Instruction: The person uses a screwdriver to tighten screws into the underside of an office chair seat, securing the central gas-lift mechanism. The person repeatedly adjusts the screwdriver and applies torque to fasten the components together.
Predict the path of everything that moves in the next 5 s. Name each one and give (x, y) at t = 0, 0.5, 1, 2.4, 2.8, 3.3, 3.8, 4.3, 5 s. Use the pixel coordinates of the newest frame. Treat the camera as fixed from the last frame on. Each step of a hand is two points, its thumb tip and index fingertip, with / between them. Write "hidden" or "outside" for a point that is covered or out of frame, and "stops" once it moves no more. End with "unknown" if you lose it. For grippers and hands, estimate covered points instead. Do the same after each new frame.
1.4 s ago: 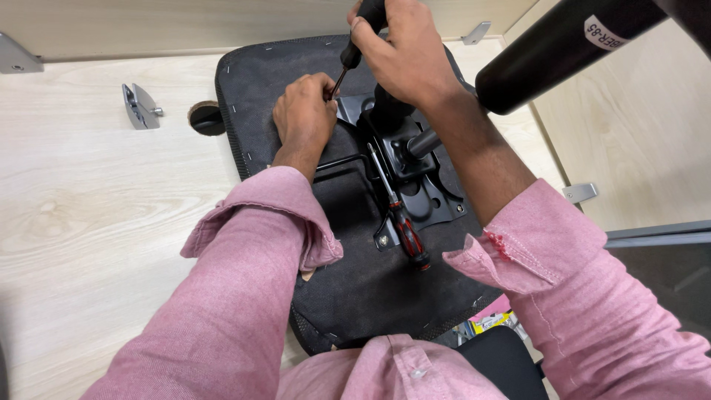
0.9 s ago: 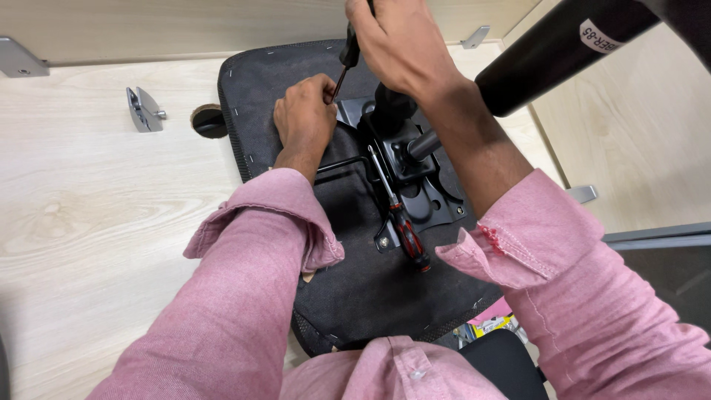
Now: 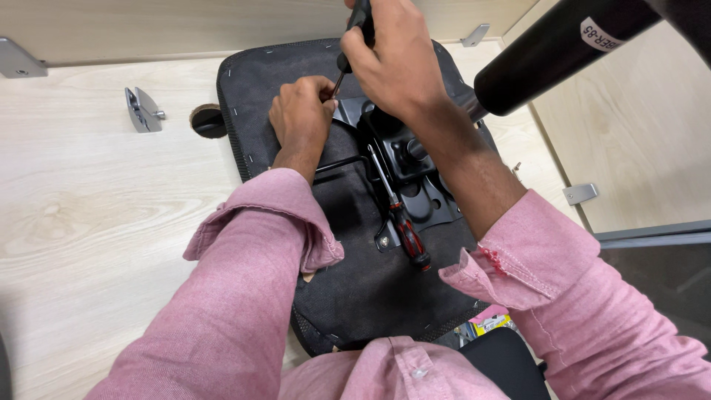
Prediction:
black-handled screwdriver: (348, 57) (352, 50) (353, 55) (354, 48) (355, 47) (357, 46) (366, 55) (364, 54) (356, 52)
right hand: (357, 27)/(358, 8) (356, 21)/(373, 6) (352, 23)/(372, 20) (351, 6)/(374, 11) outside/(373, 8) (370, 5)/(380, 11) (387, 19)/(395, 19) (384, 22)/(386, 18) (364, 23)/(358, 11)

